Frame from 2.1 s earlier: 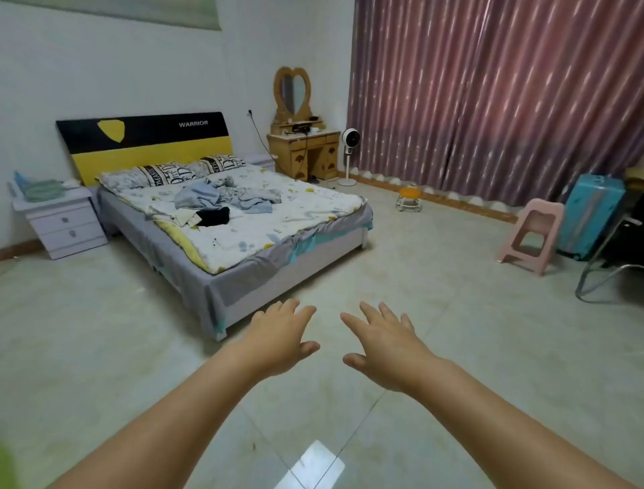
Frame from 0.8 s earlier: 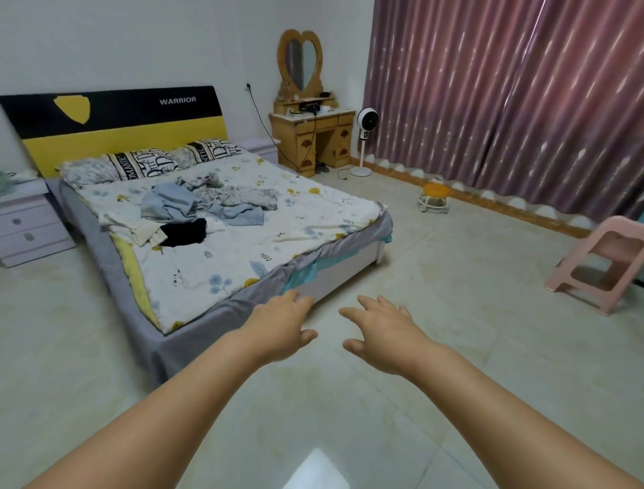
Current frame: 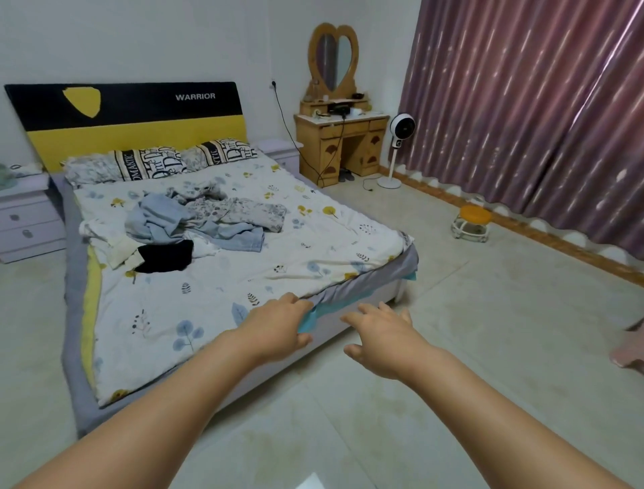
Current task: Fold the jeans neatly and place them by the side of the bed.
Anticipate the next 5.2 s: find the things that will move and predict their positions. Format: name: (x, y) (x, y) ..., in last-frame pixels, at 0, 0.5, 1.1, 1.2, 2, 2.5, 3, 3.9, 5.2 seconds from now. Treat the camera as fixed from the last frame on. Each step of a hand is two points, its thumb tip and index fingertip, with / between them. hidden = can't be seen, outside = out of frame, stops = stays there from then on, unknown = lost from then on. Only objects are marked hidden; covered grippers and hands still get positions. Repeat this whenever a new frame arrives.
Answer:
light blue jeans: (169, 219) (169, 219) (169, 219) (169, 219) (169, 219) (169, 219) (169, 219) (173, 214) (211, 188)
left hand: (312, 333)/(312, 303) (324, 257)/(319, 239) (313, 219)/(305, 208) (304, 214)/(296, 205) (258, 184)/(250, 180) (228, 191)/(222, 191) (180, 209)/(177, 212) (159, 216)/(160, 211) (194, 204)/(195, 204)
right hand: (343, 341)/(341, 311) (348, 254)/(343, 238) (327, 216)/(320, 207) (319, 211)/(313, 203) (275, 179)/(272, 179) (247, 186)/(244, 188) (202, 203)/(195, 202) (191, 222)/(187, 228) (188, 180)/(180, 188)

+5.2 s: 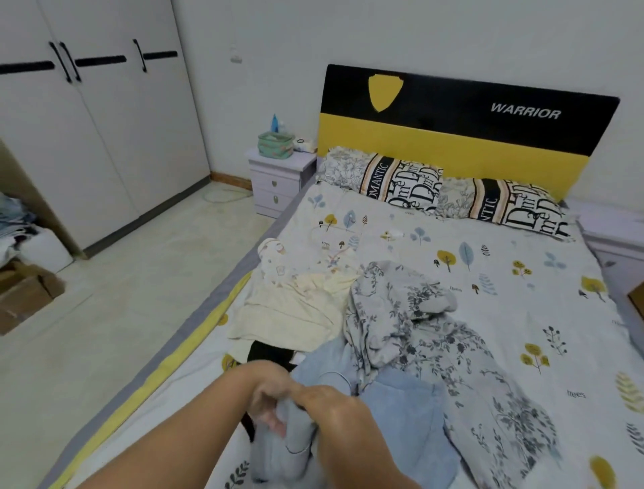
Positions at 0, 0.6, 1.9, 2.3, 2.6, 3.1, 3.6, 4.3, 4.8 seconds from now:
light blue jeans: (367, 413) (344, 419) outside outside outside outside outside outside outside
left hand: (306, 416)/(306, 421) (254, 358)/(279, 323) unknown
right hand: (303, 396)/(287, 383) (313, 455)/(282, 429) (316, 304)/(336, 329) (366, 481)/(380, 347) outside/(406, 460) outside/(612, 484) outside unknown

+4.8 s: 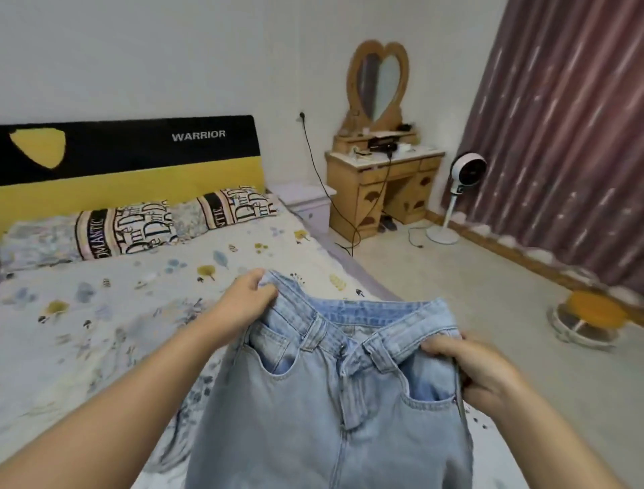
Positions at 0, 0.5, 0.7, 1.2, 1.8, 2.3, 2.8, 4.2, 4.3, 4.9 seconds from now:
light blue jeans: (337, 429) (392, 368) (404, 349) (404, 373) (392, 406) (394, 394) (388, 398) (355, 419) (348, 420) (325, 430)
left hand: (275, 290)/(272, 297) (357, 284)/(347, 285) (372, 276)/(364, 281) (378, 309)/(373, 314) (382, 371)/(388, 360) (379, 337)/(376, 336) (361, 342)/(349, 329) (284, 481)/(260, 463) (251, 474)/(236, 457) outside
right hand: (416, 350)/(412, 339) (454, 331)/(454, 334) (468, 326)/(470, 325) (464, 350)/(467, 352) (424, 380)/(423, 365) (401, 352)/(406, 344) (397, 343)/(403, 327) (282, 400)/(290, 407) (279, 386)/(287, 392) (291, 453)/(282, 432)

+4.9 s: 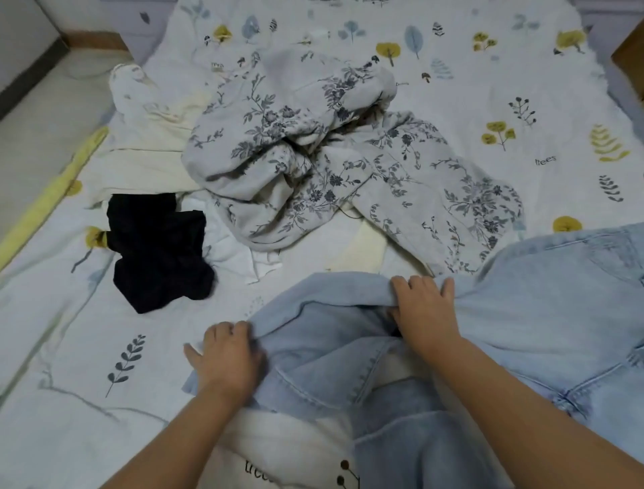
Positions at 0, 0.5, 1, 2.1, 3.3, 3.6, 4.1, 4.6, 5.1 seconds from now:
light blue jeans: (473, 348) (406, 297) (403, 304) (398, 332) (433, 356) (457, 383) (433, 366) (430, 357) (415, 356)
left hand: (258, 344)/(246, 332) (208, 227)/(191, 216) (230, 309)/(222, 319) (200, 319)/(184, 299) (419, 488)/outside outside/(343, 484) outside (228, 355)/(204, 338) (234, 429)/(232, 444)
right hand: (402, 335)/(403, 303) (396, 221)/(412, 213) (308, 412)/(303, 380) (300, 328)/(321, 296) outside outside (495, 445)/(513, 458) (516, 366)/(514, 341) outside

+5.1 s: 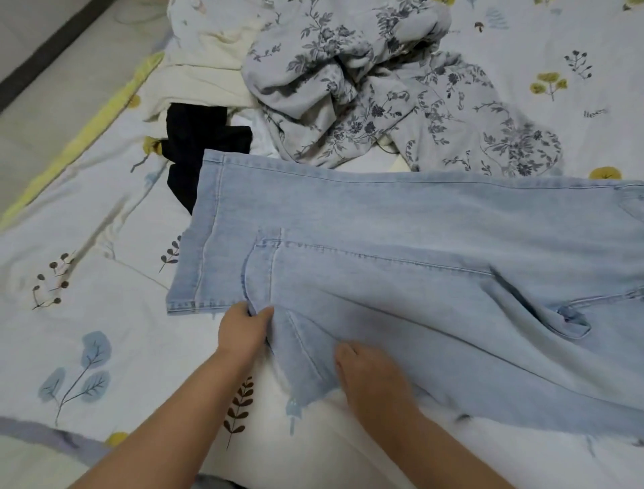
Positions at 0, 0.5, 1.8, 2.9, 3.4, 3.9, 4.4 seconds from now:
light blue jeans: (433, 287) (418, 300) (410, 282) (410, 282) (408, 272) (396, 260) (405, 257)
left hand: (269, 306)/(267, 316) (153, 330)/(145, 334) (333, 278)/(338, 271) (636, 357)/(613, 351) outside/(623, 351) (528, 254)/(523, 243) (506, 157)/(496, 150)
right hand: (342, 403)/(341, 375) (258, 407)/(256, 398) (408, 309)/(414, 293) outside outside outside outside

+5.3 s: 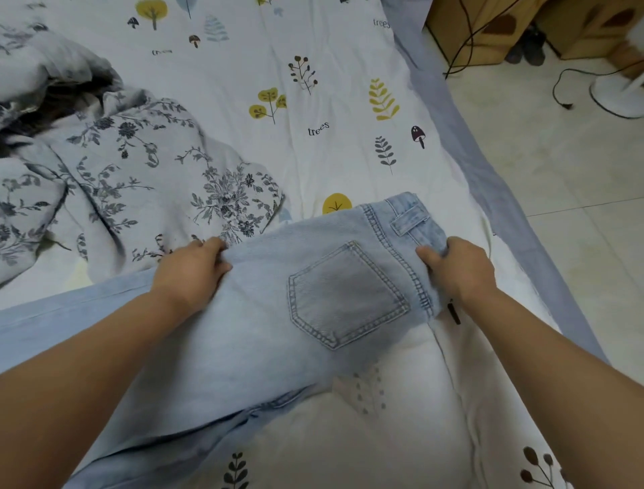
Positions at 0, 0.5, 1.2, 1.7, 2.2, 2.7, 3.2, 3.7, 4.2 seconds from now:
light blue jeans: (226, 338) (283, 353) (281, 344) (253, 332) (263, 347) (237, 348) (241, 351) (253, 339) (256, 342)
left hand: (226, 258)/(220, 242) (319, 262)/(309, 239) (276, 355)/(267, 342) (76, 429)/(73, 424) (14, 449)/outside outside outside outside outside
right hand: (419, 244)/(439, 261) (540, 271)/(571, 276) (379, 336)/(374, 310) (232, 436)/(225, 433) (84, 389)/(92, 391) (109, 293)/(113, 280) (120, 306)/(125, 292) outside outside

